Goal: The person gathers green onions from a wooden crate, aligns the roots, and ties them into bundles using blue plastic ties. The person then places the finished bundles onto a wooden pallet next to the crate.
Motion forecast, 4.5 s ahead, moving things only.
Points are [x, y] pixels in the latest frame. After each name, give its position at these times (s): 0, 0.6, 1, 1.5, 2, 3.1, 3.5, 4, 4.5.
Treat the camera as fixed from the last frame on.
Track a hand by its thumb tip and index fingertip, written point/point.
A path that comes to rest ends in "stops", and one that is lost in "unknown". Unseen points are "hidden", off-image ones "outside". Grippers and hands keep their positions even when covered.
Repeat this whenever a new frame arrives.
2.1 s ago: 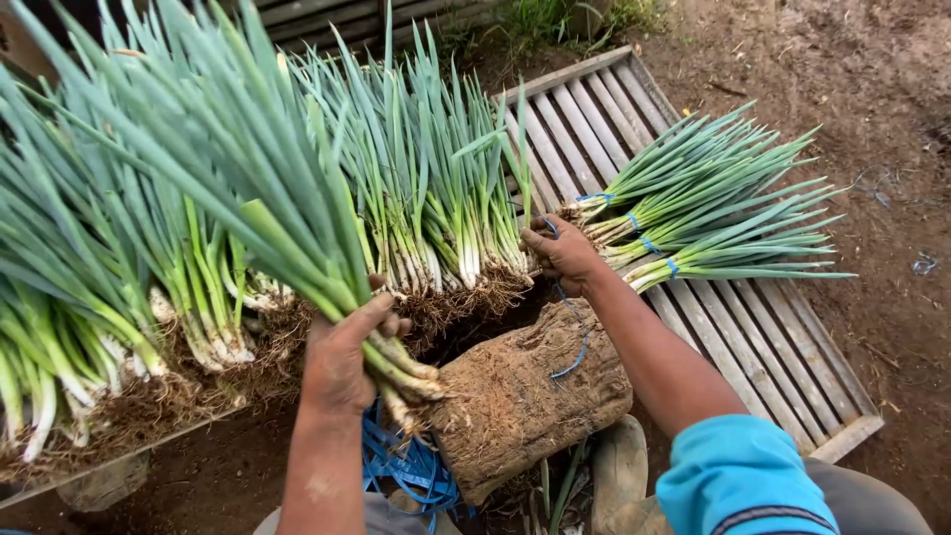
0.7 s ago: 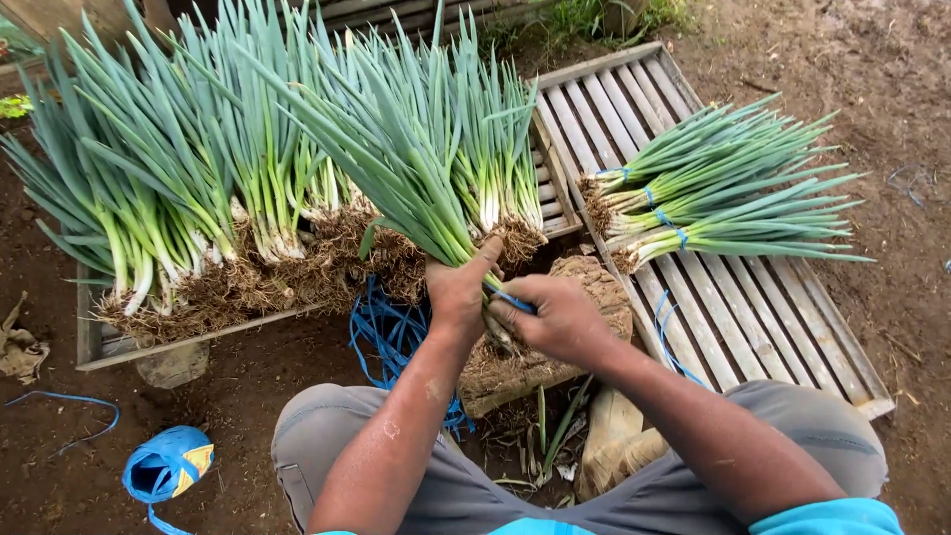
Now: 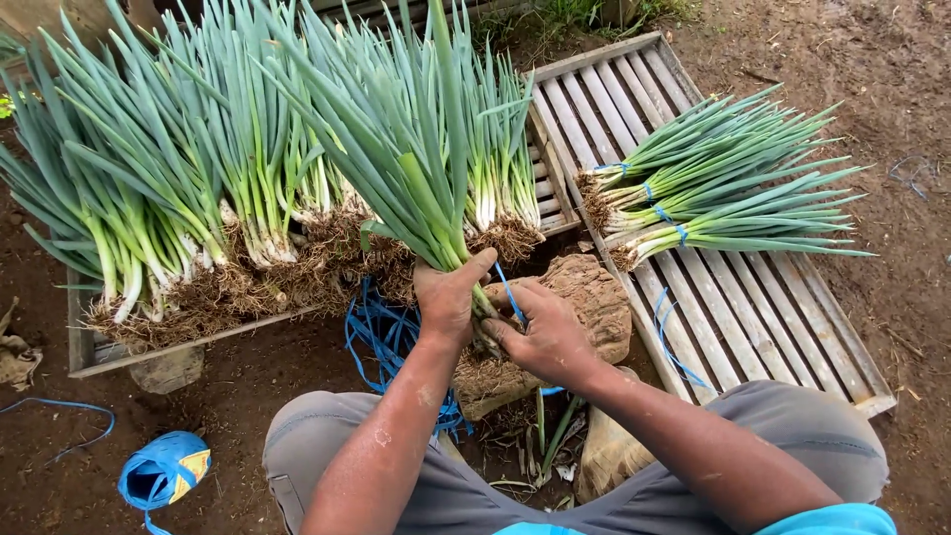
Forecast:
bunch of green onions: [421, 208] [435, 209] [458, 208] [491, 209] [490, 224] [508, 232] [529, 236] [622, 276] [662, 303]
blue plastic tie: [511, 300] [520, 305] [604, 255] [562, 262] [560, 281] [544, 297] [543, 297] [543, 298] [556, 334]
left hand: [496, 251]/[467, 241] [506, 259]/[481, 259] [511, 268]/[493, 262] [543, 285]/[532, 253] [527, 291]/[517, 278] [537, 309]/[529, 295] [542, 320]/[523, 295] [529, 317]/[530, 309] [542, 320]/[554, 308]
right hand: [482, 320]/[487, 306] [491, 309]/[492, 318] [572, 246]/[585, 277] [571, 269]/[567, 280] [557, 296]/[554, 282] [558, 290]/[558, 294] [535, 295]/[546, 308] [538, 278]/[546, 281] [537, 276]/[537, 271]

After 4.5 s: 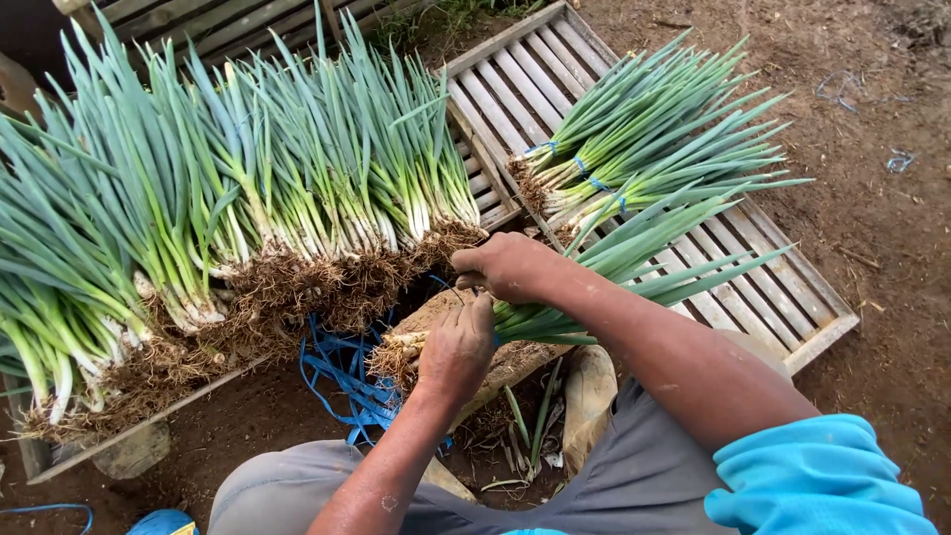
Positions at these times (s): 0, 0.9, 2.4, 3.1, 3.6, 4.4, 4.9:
bunch of green onions: [587, 282] [419, 241] [429, 261] [431, 260] [451, 267] [473, 294] [476, 294]
blue plastic tie: [492, 336] [417, 298] [462, 303] [462, 307] [469, 315] [484, 336] [482, 333]
left hand: [476, 325]/[485, 310] [455, 299]/[450, 295] [452, 299]/[457, 285] [455, 310]/[463, 297] [447, 328]/[451, 302] [469, 343]/[467, 342] [466, 339]/[466, 339]
right hand: [458, 283]/[460, 277] [481, 284]/[475, 271] [474, 303]/[482, 305] [476, 298]/[484, 302] [482, 314]/[491, 317] [498, 335]/[505, 334] [495, 341]/[503, 341]

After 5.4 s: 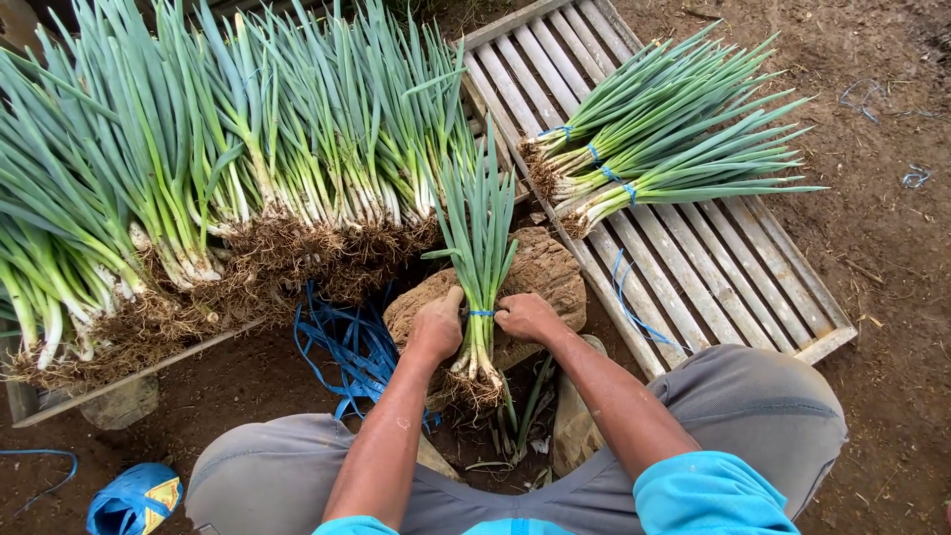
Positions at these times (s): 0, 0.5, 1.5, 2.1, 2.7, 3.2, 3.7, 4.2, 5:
bunch of green onions: [478, 270] [479, 273] [471, 268] [473, 267] [470, 266] [455, 265] [466, 267] stops
left hand: [453, 317]/[459, 313] [456, 313]/[465, 303] [474, 297]/[453, 313] [478, 305]/[460, 316] [480, 301]/[468, 314] [476, 305]/[467, 310] [468, 309]/[467, 310] [484, 320]/[481, 319] [481, 305]/[483, 303]
right hand: [499, 316]/[503, 319] [502, 318]/[505, 321] [481, 291]/[488, 306] [478, 298]/[495, 315] [477, 299]/[488, 312] [478, 305]/[483, 318] [480, 298]/[486, 308] [471, 296]/[479, 310] [482, 312]/[476, 302]

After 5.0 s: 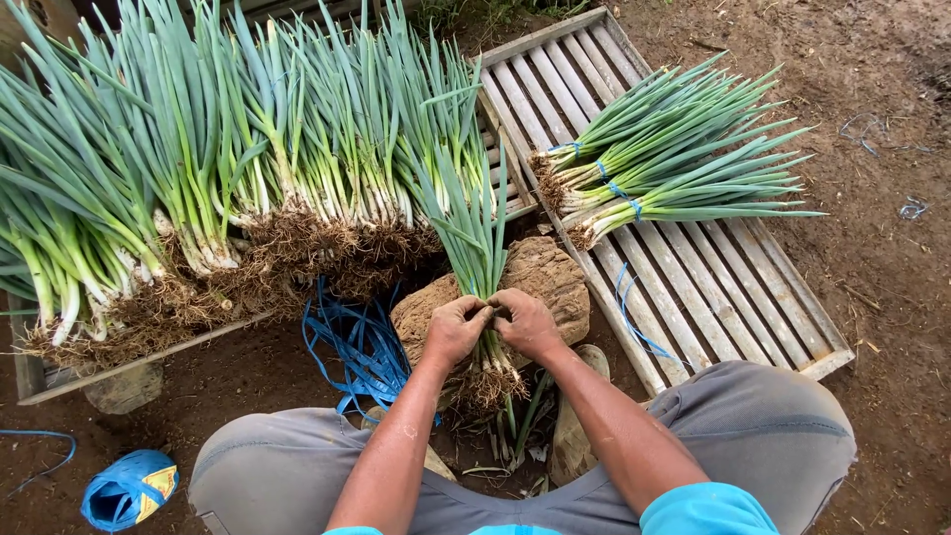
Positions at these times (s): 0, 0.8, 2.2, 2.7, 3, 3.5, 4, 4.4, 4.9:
left hand: [492, 309]/[495, 308] [481, 313]/[482, 309] [483, 312]/[474, 317] [482, 311]/[483, 312] [475, 310]/[471, 318] stops
right hand: [492, 317]/[488, 307] [484, 312]/[490, 311] [480, 298]/[486, 301] [487, 292]/[492, 297] [478, 299]/[482, 301] [477, 300]/[479, 303] [477, 296]/[481, 284] [482, 316]/[486, 312] [481, 326]/[482, 320]

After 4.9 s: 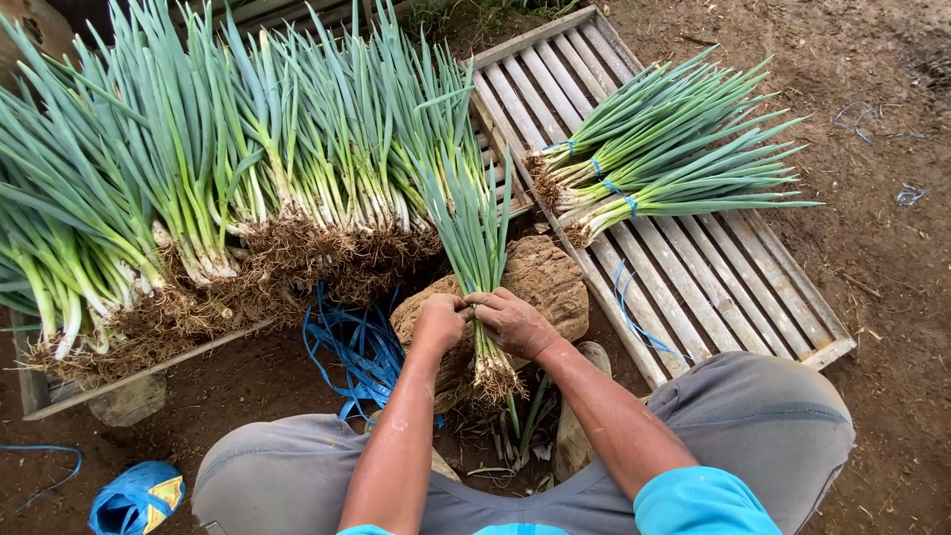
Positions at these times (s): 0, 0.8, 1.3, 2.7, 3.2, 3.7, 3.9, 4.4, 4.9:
blue plastic tie: [473, 291] [478, 303] stops
left hand: [474, 315]/[472, 315] [472, 312]/[477, 310] [475, 310]/[482, 317] [469, 299]/[465, 312] [458, 284]/[466, 293] [449, 288]/[457, 299] [445, 292]/[452, 301] [479, 312]/[471, 313] [475, 310]/[471, 310]
right hand: [478, 324]/[479, 318] [483, 312]/[484, 309] [482, 313]/[483, 304] [492, 300]/[497, 300] [490, 286]/[492, 289] stops

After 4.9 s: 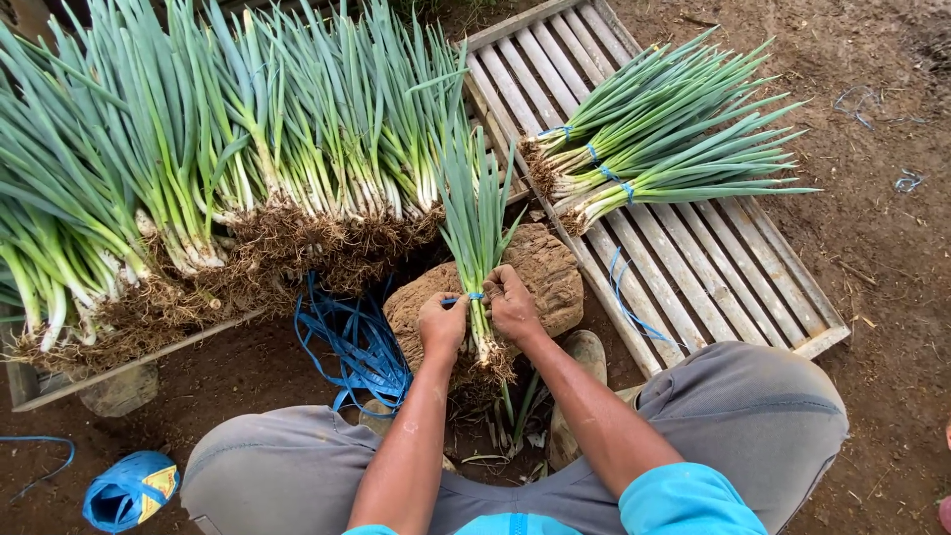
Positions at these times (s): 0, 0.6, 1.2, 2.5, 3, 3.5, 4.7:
right hand: [486, 278]/[487, 284] [476, 288]/[481, 292] [490, 266]/[491, 271] [474, 305]/[474, 303] [480, 296]/[476, 292] [475, 297]/[473, 291] [487, 305]/[483, 295]

